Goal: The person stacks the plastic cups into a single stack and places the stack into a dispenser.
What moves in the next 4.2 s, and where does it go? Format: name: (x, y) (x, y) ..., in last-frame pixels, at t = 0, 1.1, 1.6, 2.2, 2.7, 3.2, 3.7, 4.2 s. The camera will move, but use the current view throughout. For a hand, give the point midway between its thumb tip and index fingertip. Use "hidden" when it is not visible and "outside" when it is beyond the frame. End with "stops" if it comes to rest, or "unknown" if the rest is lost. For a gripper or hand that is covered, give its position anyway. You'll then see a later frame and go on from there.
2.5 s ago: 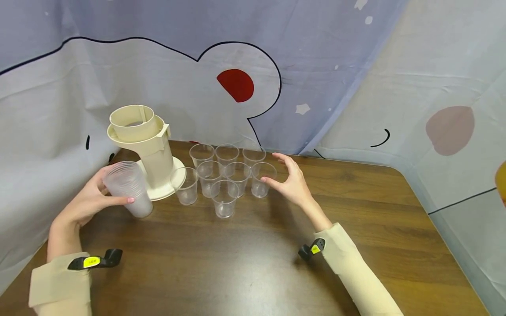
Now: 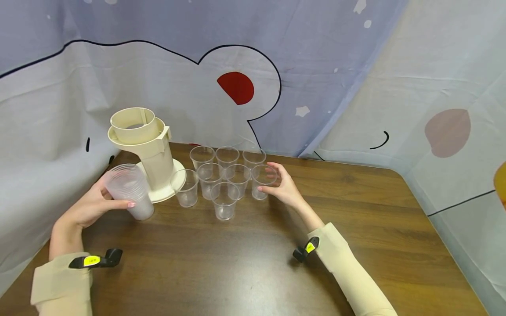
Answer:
clear plastic cup: (263, 182) (263, 179) (260, 175) (257, 170) (253, 167) (241, 161) (233, 158) (226, 157)
right hand: (264, 176) (262, 171) (260, 167) (256, 162) (252, 157) (240, 151) (232, 148) (224, 146)

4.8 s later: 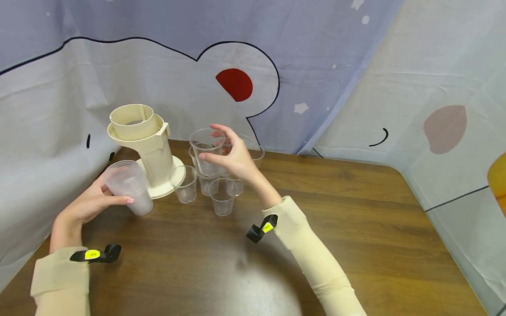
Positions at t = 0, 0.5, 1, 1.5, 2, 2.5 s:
clear plastic cup: (208, 152) (197, 150) (187, 146) (171, 144) (155, 145) (141, 144)
right hand: (207, 141) (194, 139) (185, 136) (168, 135) (154, 135) (140, 134)

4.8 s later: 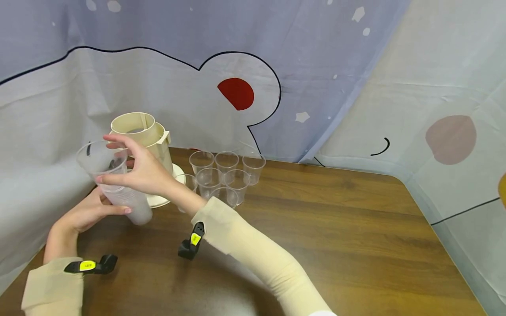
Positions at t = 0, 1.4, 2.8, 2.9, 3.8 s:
clear plastic cup: (106, 165) (110, 165) (114, 171) (114, 172) (119, 181)
right hand: (105, 157) (107, 155) (115, 161) (115, 161) (118, 170)

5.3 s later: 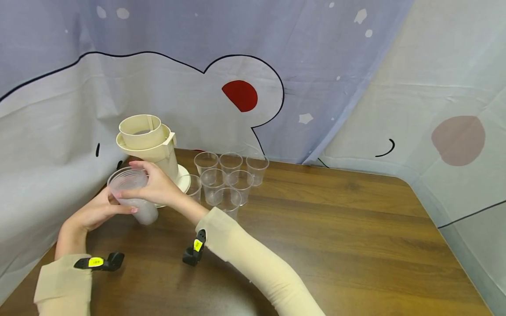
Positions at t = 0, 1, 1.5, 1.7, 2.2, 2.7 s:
right hand: (128, 178) (129, 179) (129, 179) (131, 178) (143, 173) (156, 172)

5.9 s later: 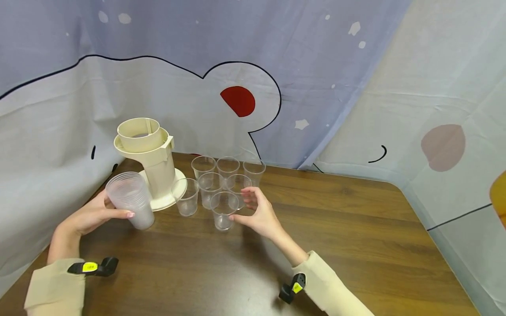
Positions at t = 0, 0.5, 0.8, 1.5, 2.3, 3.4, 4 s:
clear plastic cup: (223, 211) (224, 210) (223, 210) (221, 212) (220, 214) (214, 203) (199, 195)
right hand: (237, 203) (234, 208) (232, 210) (226, 209) (223, 209) (217, 197) (201, 190)

